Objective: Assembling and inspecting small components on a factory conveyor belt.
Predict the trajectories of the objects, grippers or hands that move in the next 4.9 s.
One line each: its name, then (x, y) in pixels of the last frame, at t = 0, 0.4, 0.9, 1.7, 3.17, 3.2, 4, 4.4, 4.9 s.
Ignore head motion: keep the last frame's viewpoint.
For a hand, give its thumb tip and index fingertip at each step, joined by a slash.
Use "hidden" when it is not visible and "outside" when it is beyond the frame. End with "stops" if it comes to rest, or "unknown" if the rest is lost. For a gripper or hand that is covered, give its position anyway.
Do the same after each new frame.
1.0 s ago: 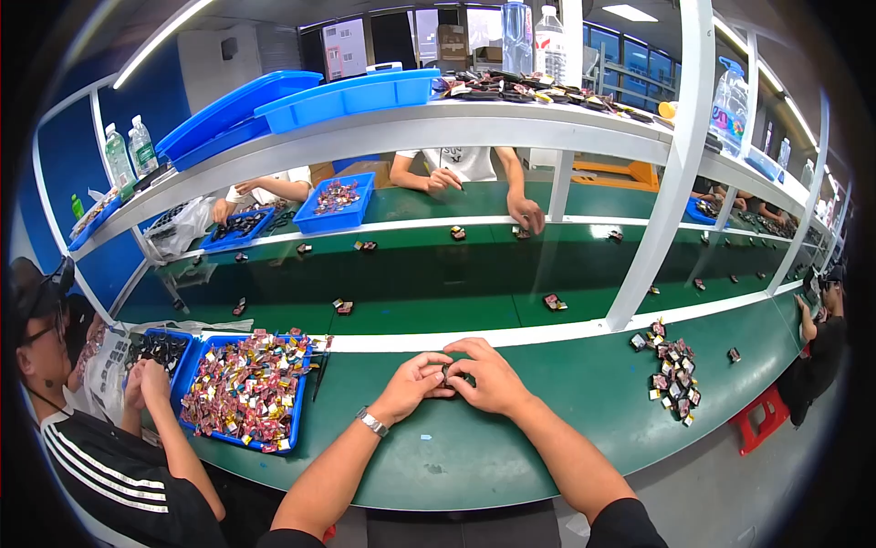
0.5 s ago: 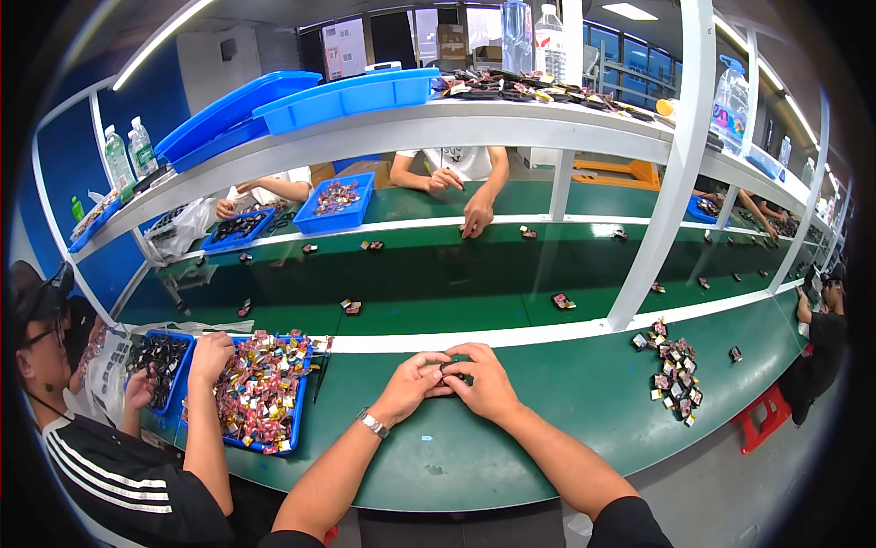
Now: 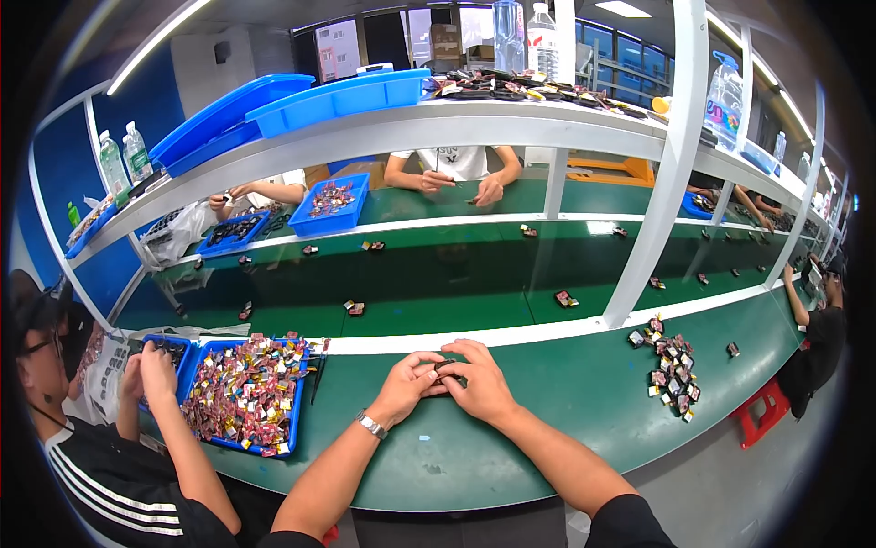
small black component with circuit board and battery: (439, 374) (437, 374) (439, 369) (438, 374) (446, 372) (446, 371) (440, 362) (468, 335) (502, 301)
small black component with circuit board and battery: (353, 308) (353, 308) (353, 308) (353, 308) (353, 308) (353, 308) (353, 308) (353, 308) (399, 368)
left hand: (438, 371)/(440, 361) (433, 370)/(439, 358) (434, 367)/(440, 356) (436, 367)/(442, 358) (438, 370)/(441, 358) (439, 370)/(442, 358) (437, 365)/(438, 351) (426, 356)/(428, 347) (414, 347)/(427, 353)
right hand: (446, 380)/(442, 371) (443, 379)/(438, 370) (451, 375)/(446, 364) (452, 375)/(447, 366) (450, 368)/(452, 358) (452, 367)/(453, 356) (451, 355)/(450, 347) (462, 293)/(479, 282) (450, 369)/(438, 330)

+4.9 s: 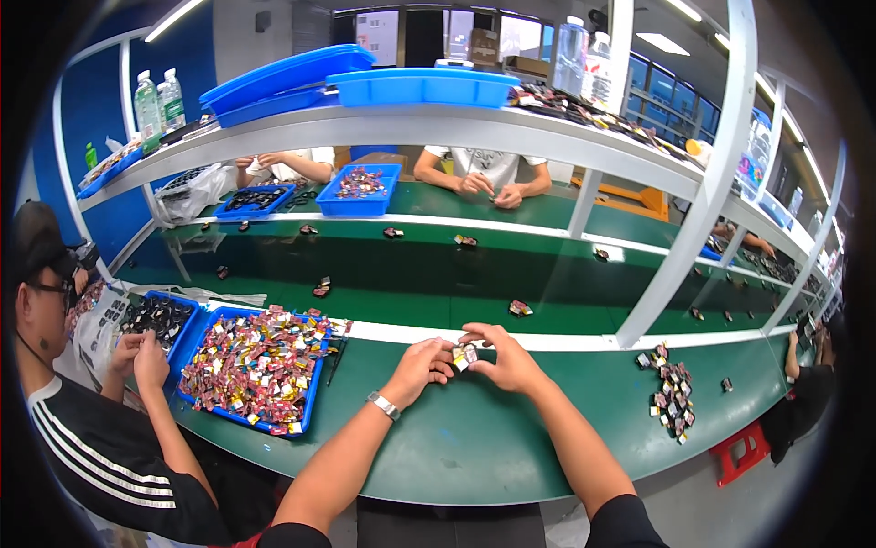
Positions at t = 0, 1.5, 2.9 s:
left hand: (440, 341)/(451, 349) (460, 369)/(466, 354) (462, 372)/(469, 355)
right hand: (473, 368)/(468, 328) (477, 373)/(475, 365) (479, 377)/(477, 368)

